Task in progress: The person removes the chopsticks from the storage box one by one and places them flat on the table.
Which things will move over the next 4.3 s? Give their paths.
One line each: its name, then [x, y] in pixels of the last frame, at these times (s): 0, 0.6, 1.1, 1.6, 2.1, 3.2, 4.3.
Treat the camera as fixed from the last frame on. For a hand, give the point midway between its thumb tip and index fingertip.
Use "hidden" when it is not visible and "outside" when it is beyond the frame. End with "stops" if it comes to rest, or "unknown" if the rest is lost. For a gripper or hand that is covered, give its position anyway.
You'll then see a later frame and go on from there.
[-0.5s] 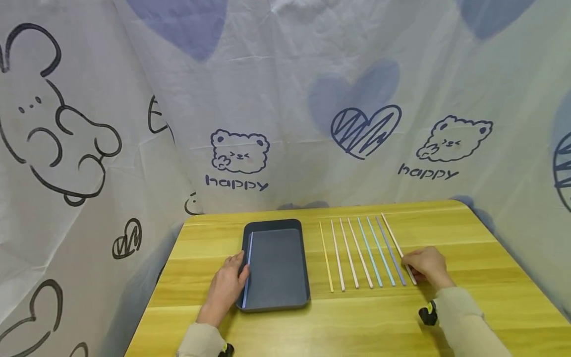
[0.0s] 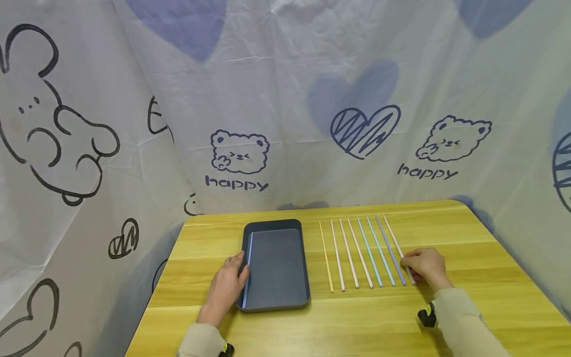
right hand: [396, 257] [377, 242] [341, 240] [306, 245] [279, 256] [253, 273] [253, 275]

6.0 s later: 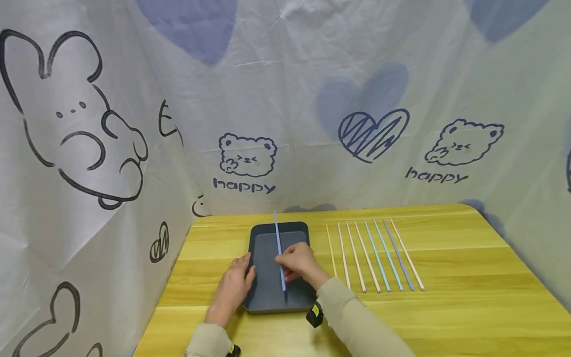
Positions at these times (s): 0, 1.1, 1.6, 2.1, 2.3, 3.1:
periwinkle blue chopstick: [279, 251] [342, 242] [373, 244] [403, 249] [413, 249] [419, 254]
right hand: [277, 258] [337, 244] [367, 245] [395, 250] [405, 252] [414, 256]

